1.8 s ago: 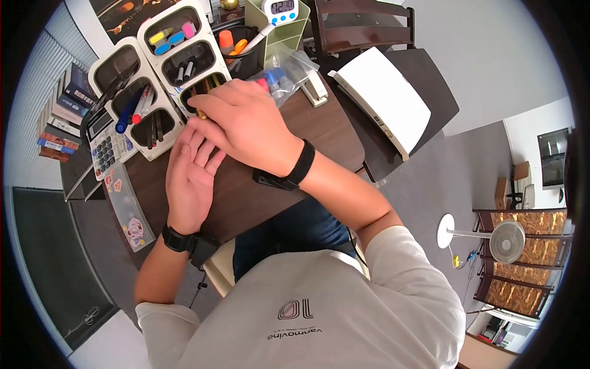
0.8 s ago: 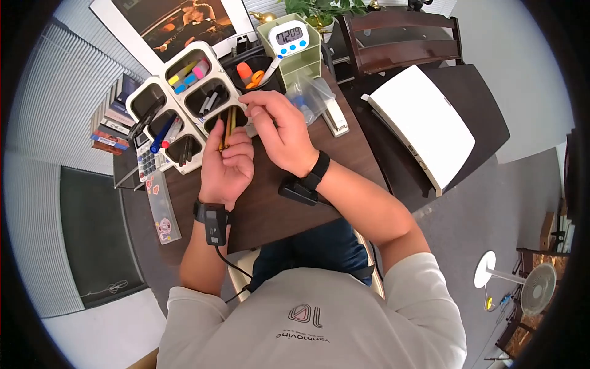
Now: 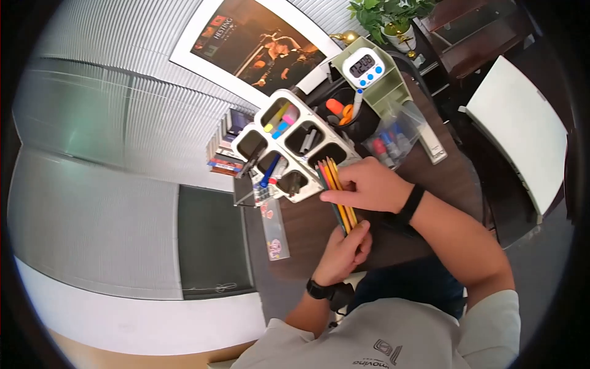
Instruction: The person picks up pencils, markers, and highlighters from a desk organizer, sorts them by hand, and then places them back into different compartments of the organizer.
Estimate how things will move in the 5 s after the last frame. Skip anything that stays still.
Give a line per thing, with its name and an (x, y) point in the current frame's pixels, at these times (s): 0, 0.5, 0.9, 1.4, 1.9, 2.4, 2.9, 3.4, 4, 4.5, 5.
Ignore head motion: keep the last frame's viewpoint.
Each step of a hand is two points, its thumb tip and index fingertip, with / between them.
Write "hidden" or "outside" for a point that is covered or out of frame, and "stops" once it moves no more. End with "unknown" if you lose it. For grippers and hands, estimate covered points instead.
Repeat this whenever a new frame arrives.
bunch of colored pencils: (337, 196) (331, 194) (329, 198) (307, 223) (294, 229) (302, 238) (304, 241) (304, 246) (283, 231) (286, 225) (285, 231)
golden yellow pencil: hidden hidden hidden hidden (320, 212) (317, 223) (323, 197) (331, 185) (326, 177) stops
pink pencil: hidden hidden hidden hidden (315, 226) (320, 236) (320, 236) (320, 239) hidden hidden hidden
left hand: (364, 221)/(365, 231) (355, 214)/(347, 201) (354, 215)/(348, 204) (344, 218)/(328, 189) (304, 208)/(315, 197) (306, 216)/(313, 204) (301, 220)/(318, 202) (311, 232)/(320, 206) (285, 215)/(282, 203) (287, 208)/(292, 194) (288, 215)/(293, 212)
right hand: (326, 199)/(356, 194) (329, 189)/(351, 189) (325, 212)/(331, 205) (334, 221)/(327, 207) (326, 237)/(344, 235) (328, 246)/(320, 236) (331, 214)/(323, 202) (323, 193)/(319, 185) (325, 189)/(319, 177) (325, 189)/(321, 180) (331, 184)/(327, 180)

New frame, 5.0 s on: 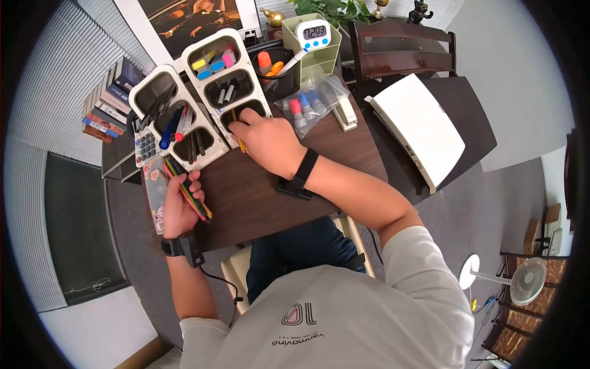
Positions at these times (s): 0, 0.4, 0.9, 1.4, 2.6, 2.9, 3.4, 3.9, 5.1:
bunch of colored pencils: (186, 189) (185, 188) (183, 188) (181, 180) (223, 206) (224, 204) (227, 202) (225, 200) (200, 207)
dark brown pencil: hidden hidden hidden hidden (239, 209) (238, 181) (238, 135) (236, 131) hidden
blue pencil: hidden hidden hidden hidden hidden hidden (229, 192) (221, 189) (244, 132)
reddish brown pencil: hidden hidden hidden hidden hidden hidden (220, 209) (215, 206) (201, 210)
left hand: (183, 174)/(188, 171) (185, 171)/(188, 173) (184, 169)/(188, 172) (181, 162)/(183, 161) (212, 192)/(217, 172) (209, 190)/(219, 171) (223, 195)/(229, 169) (213, 188)/(218, 170) (215, 194)/(214, 189)
right hand: (244, 137)/(241, 131) (239, 143)/(235, 134) (241, 143)/(236, 131) (237, 137)/(234, 126) (251, 206)/(227, 206) (260, 192)/(253, 186) (243, 145)/(233, 130) (251, 205)/(232, 204) (253, 139)/(244, 128)

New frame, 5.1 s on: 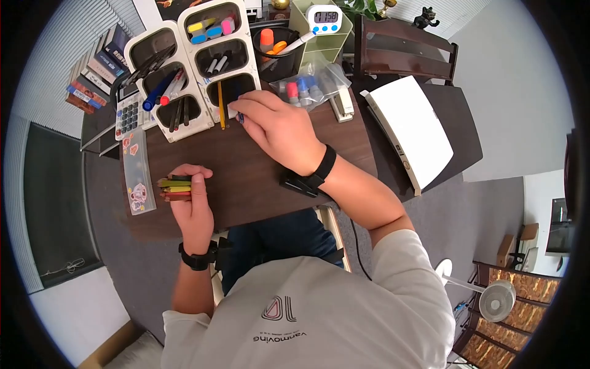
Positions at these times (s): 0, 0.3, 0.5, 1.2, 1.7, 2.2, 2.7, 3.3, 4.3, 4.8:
bunch of colored pencils: (181, 187) (179, 182) (179, 176) (187, 178) (184, 176) (183, 174) (194, 180) (186, 180) (193, 181) (187, 184)
teal pencil: hidden hidden (182, 167) (230, 152) (242, 112) (234, 107) (227, 104) stops
olive green pencil: hidden hidden (178, 169) (195, 173) (190, 169) (187, 166) (203, 172) (247, 105) (232, 103) (232, 103)
light orange pencil: hidden hidden hidden hidden hidden hidden (197, 170) (192, 176) (203, 174) (253, 109)
reddish brown pencil: (181, 191) (177, 192) (175, 185) (177, 184) (174, 182) (174, 180) (183, 188) (175, 184) (182, 185) (177, 188)
left hand: (198, 174)/(197, 168) (200, 172)/(201, 163) (204, 169)/(204, 159) (205, 186)/(217, 189) (200, 183)/(210, 185) (197, 179)/(208, 182) (204, 188)/(220, 191) (197, 183)/(210, 190) (205, 189)/(223, 195) (200, 184)/(217, 188)
right hand: (247, 117)/(238, 104) (239, 122)/(231, 107) (240, 123)/(232, 106) (237, 163)/(225, 152) (245, 112)/(237, 96) (242, 118)/(231, 95) (229, 186)/(205, 178) (254, 108)/(244, 95) (227, 184)/(202, 181) (251, 113)/(248, 101)

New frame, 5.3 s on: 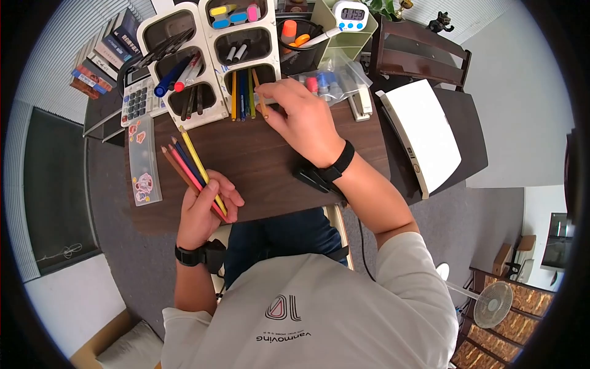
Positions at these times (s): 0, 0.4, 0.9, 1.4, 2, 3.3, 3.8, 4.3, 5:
bunch of colored pencils: (197, 175) (200, 176) (210, 175) (195, 176) (209, 178) (195, 179) (195, 178) (195, 179) (207, 190)
light yellow pencil: (203, 171) (206, 171) (220, 171) (202, 170) (222, 168) (262, 91) stops
navy pencil: (195, 173) (199, 173) (212, 173) (196, 173) (214, 181) (206, 179) (205, 178) (206, 179) (276, 124)
pink pencil: (196, 182) (200, 181) (210, 181) (198, 180) (207, 183) (196, 179) (196, 179) (196, 180) (211, 190)
reddish brown pencil: (187, 179) (190, 177) (201, 182) (184, 178) (200, 187) (185, 179) (185, 178) (186, 179) (199, 189)
left hand: (211, 177)/(227, 184) (211, 174)/(228, 180) (220, 180)/(243, 185) (201, 172)/(226, 176) (219, 183)/(243, 191) (202, 175)/(234, 185) (202, 174)/(233, 184) (204, 175)/(233, 184) (219, 187)/(248, 191)
right hand: (268, 108)/(263, 90) (266, 117)/(253, 101) (245, 178)/(223, 171) (279, 109)/(267, 92) (243, 187)/(223, 179) (274, 107)/(264, 87) (269, 110)/(260, 90) (273, 117)/(256, 97) (275, 133)/(271, 117)

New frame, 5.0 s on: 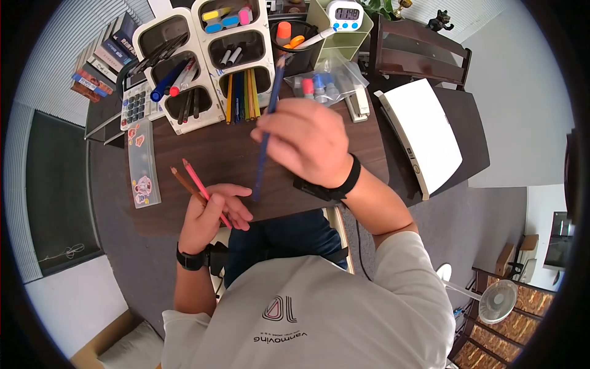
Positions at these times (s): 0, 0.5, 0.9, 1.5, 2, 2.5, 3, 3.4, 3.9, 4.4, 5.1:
bunch of colored pencils: (203, 193) (194, 191) (191, 188) (207, 179) (244, 95) (244, 95) (244, 95) (244, 95) (244, 95) (249, 95) (264, 131)
navy pencil: (268, 127) (275, 104) (259, 96) (260, 93) (260, 93) (260, 93) (260, 93) (260, 93) hidden hidden hidden
pink pencil: (206, 193) (199, 192) (196, 189) (215, 186) (265, 96) (263, 90) (263, 90) (263, 90) (263, 90) hidden hidden
reddish brown pencil: (195, 192) (187, 189) (185, 186) (195, 172) (211, 164) (229, 150) (234, 162) (274, 126) hidden hidden hidden
left hand: (214, 190)/(244, 194) (202, 185)/(235, 197) (198, 182)/(233, 194) (194, 161)/(239, 148) (209, 163)/(227, 148) (213, 167)/(215, 150) (212, 167)/(212, 156) (215, 147)/(203, 122) (206, 122)/(226, 116) (235, 77)/(271, 87) (271, 168)/(257, 147)
right hand: (267, 136)/(261, 121) (267, 107)/(266, 88) (271, 106)/(265, 91) (240, 207)/(223, 202) (273, 112)/(266, 98) (259, 155)/(262, 154) (250, 167)/(255, 158) (292, 139)/(306, 126) (254, 116)/(244, 98) (297, 81)/(292, 72) (249, 152)/(249, 140)

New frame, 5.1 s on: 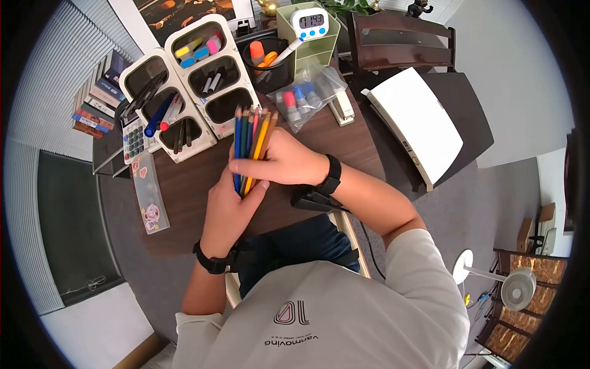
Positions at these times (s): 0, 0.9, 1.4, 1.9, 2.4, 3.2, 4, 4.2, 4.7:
bunch of colored pencils: (250, 150) (219, 172) (213, 197) (207, 199) (214, 195) (210, 195) (216, 195) (215, 196) (211, 193)
dark brown pencil: hidden hidden hidden hidden hidden (217, 192) (227, 122) stops
pink pencil: hidden hidden (207, 188) (217, 197) (217, 191) (214, 190) (221, 191) (220, 191) (212, 188)
reddish brown pencil: hidden hidden (211, 183) (249, 116) (220, 124) stops
left hand: (262, 183)/(247, 165) (235, 162)/(240, 157) (189, 184)/(198, 175) (184, 186)/(196, 175) (199, 187)/(213, 166) (201, 182)/(204, 169) (210, 188)/(209, 169) (209, 188)/(210, 169) (205, 185)/(207, 167)
right hand: (237, 172)/(237, 161) (242, 189)/(238, 169) (234, 185)/(236, 176) (259, 123)/(260, 115) (227, 149)/(217, 134) (239, 206)/(223, 204) (234, 133)/(226, 122) (236, 132)/(226, 124) (242, 202)/(227, 196)

